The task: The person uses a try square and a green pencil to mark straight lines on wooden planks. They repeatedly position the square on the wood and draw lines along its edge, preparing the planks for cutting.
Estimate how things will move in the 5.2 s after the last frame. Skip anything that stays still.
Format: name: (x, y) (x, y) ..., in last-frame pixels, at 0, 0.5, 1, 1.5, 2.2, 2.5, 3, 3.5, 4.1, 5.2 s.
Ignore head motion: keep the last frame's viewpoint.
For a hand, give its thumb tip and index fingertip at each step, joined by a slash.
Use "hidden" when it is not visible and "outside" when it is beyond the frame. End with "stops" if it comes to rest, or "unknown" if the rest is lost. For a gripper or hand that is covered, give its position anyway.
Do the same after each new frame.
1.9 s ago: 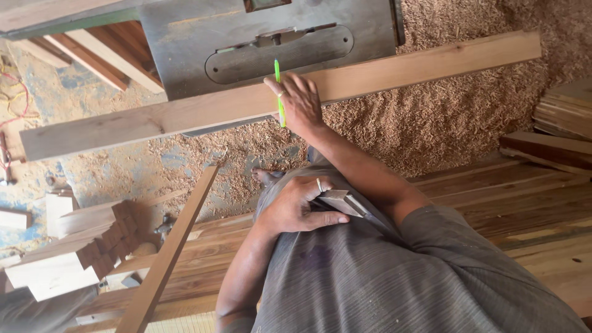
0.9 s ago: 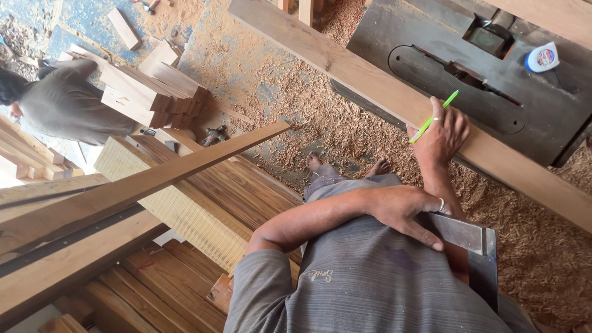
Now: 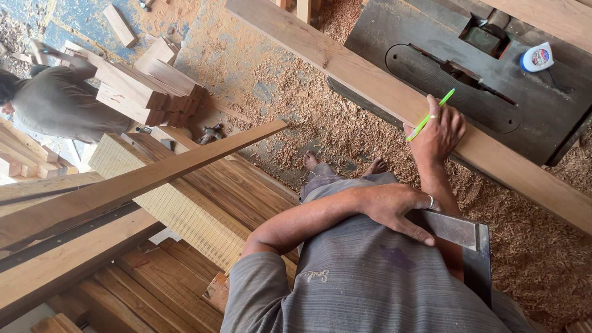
green pencil: (431, 115) (439, 105) (432, 116) (424, 114) (425, 116) (449, 120) (478, 118) (468, 117) (466, 112) (474, 133)
metal try square: (475, 240) (472, 242) (478, 244) (437, 240) (386, 232) (398, 237) (407, 239) (412, 236) (457, 237) (479, 252)
long light wooden plank: (423, 111) (427, 103) (420, 110) (423, 115) (431, 119) (446, 123) (468, 125) (463, 101) (434, 82) (437, 89)
left hand: (426, 246)/(442, 216) (429, 247)/(440, 222) (432, 250)/(443, 223) (424, 248)/(441, 226) (408, 122)/(404, 96) (388, 133)/(415, 89) (393, 102)/(401, 82) (423, 103)/(420, 68) (425, 82)/(408, 60) (431, 83)/(406, 66)
right hand: (406, 126)/(432, 95) (414, 124)/(436, 88) (408, 128)/(434, 96) (420, 119)/(434, 95) (415, 121)/(433, 96) (425, 119)/(451, 103) (464, 108)/(484, 102) (454, 107)/(472, 101) (450, 103)/(468, 95) (462, 122)/(475, 116)

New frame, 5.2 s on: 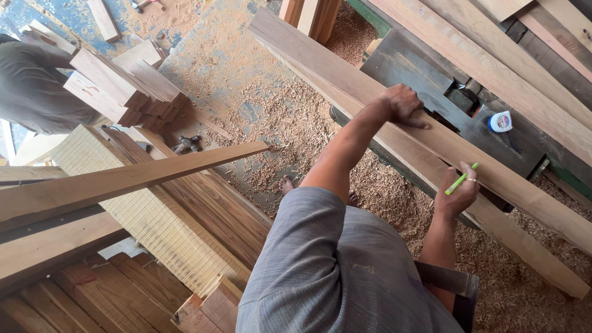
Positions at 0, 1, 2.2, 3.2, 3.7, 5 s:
green pencil: (462, 179) (444, 175) (453, 164) (453, 157) (446, 154) (524, 183)
metal try square: (463, 287) (436, 289) (465, 277) (468, 274) (464, 272) (478, 284)
long light wooden plank: (433, 136) (420, 140) (405, 151) (417, 150) (414, 151) (410, 144)
left hand: (429, 130)/(406, 112) (433, 138)/(425, 116) (388, 164)/(400, 124) (389, 151)/(408, 116) (392, 153)/(407, 115) (429, 195)/(439, 175)
right hand: (452, 167)/(463, 164) (443, 161)/(435, 152) (443, 153)/(437, 149) (440, 147)/(437, 146) (432, 144)/(429, 144) (514, 172)/(509, 168)

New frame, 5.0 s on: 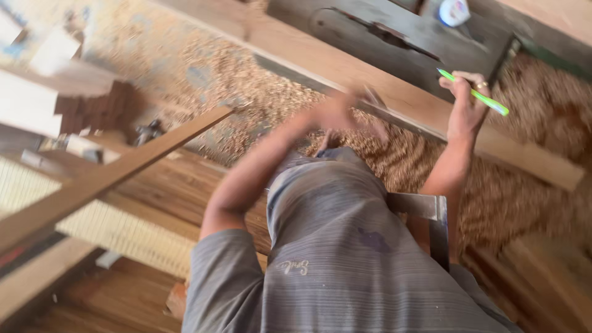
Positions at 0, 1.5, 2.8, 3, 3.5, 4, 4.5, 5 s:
green pencil: (473, 92) outside outside outside outside outside outside outside
metal try square: (437, 211) (197, 2) (167, 29) (185, 19) outside outside stops
left hand: (371, 133)/(379, 107) (211, 33)/(223, 34) (183, 49)/(195, 49) (203, 43)/(213, 45) (207, 20)/(219, 24) (200, 17)/(211, 21) stops
right hand: (461, 81)/(456, 78) outside outside outside outside outside outside outside

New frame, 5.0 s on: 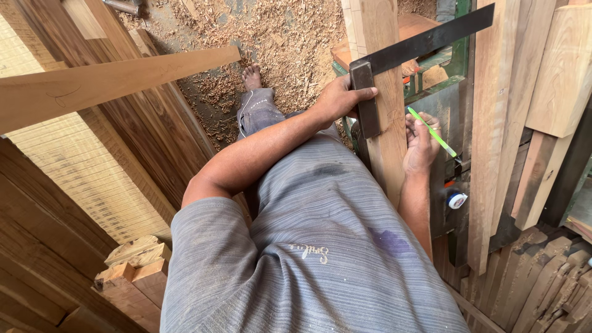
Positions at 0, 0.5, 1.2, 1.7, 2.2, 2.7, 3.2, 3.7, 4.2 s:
green pencil: (432, 131) (424, 67) (416, 54) (446, 54) (438, 68) stops
right hand: (421, 121)/(425, 115) (401, 63)/(399, 60) (394, 52)/(391, 53) (425, 46)/(419, 47) (428, 63)/(419, 60) stops

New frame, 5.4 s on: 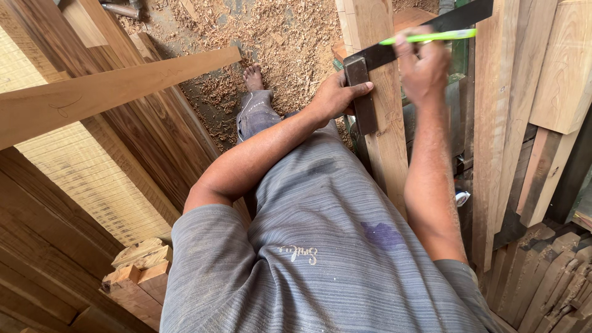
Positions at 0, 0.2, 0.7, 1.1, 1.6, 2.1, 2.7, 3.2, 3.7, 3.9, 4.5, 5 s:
green pencil: (428, 37) (419, 38) (445, 28) (428, 40) (443, 64) (437, 64) (435, 51) (415, 1) (412, 4) outside (445, 18) (441, 16)
metal try square: (376, 56) (375, 56) (378, 55) (377, 55) (379, 46) (375, 23) (375, 21) (371, 22) (370, 23) (374, 21) (376, 13) (375, 1)
left hand: (370, 84)/(365, 83) (370, 85)/(365, 84) (369, 84)/(366, 84) (369, 84)/(366, 84) (369, 77)/(365, 74) (365, 57)/(362, 53) (367, 51)/(360, 55) (366, 51)/(362, 49) (367, 51)/(362, 51) (366, 51)/(361, 49) (366, 47)/(362, 45) (365, 36)/(361, 39)
right hand: (401, 36)/(402, 41) (390, 40)/(389, 46) (415, 30)/(414, 34) (401, 38)/(401, 35) (438, 53)/(430, 47) (425, 54)/(419, 46) (416, 41)/(408, 45) outside/(384, 1) outside/(384, 7) outside (441, 9)/(429, 11) (436, 9)/(425, 11)

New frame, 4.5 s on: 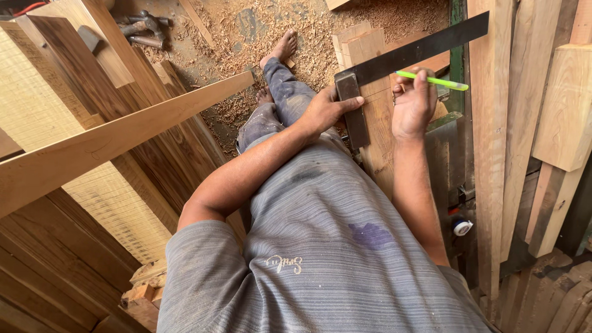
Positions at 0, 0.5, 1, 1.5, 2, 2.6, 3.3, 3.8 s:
green pencil: (432, 80) (428, 77) (408, 56) (400, 50) (463, 61) (439, 231) (388, 237) outside
metal try square: (370, 70) (369, 61) (364, 65) (365, 65) (371, 63) (390, 129) (358, 213) (407, 314)
left hand: (361, 100)/(359, 96) (360, 92)/(357, 91) (359, 91)/(357, 89) (359, 91)/(357, 88) (359, 93)/(357, 92) (367, 155)/(366, 150) (333, 219)/(333, 217) (418, 309)/(412, 292)
right hand: (427, 73)/(418, 71) (423, 72)/(415, 71) (382, 53)/(378, 54) (372, 50)/(372, 54) (440, 49)/(437, 46) (440, 218)/(443, 216) (405, 226)/(393, 212) outside/(369, 327)

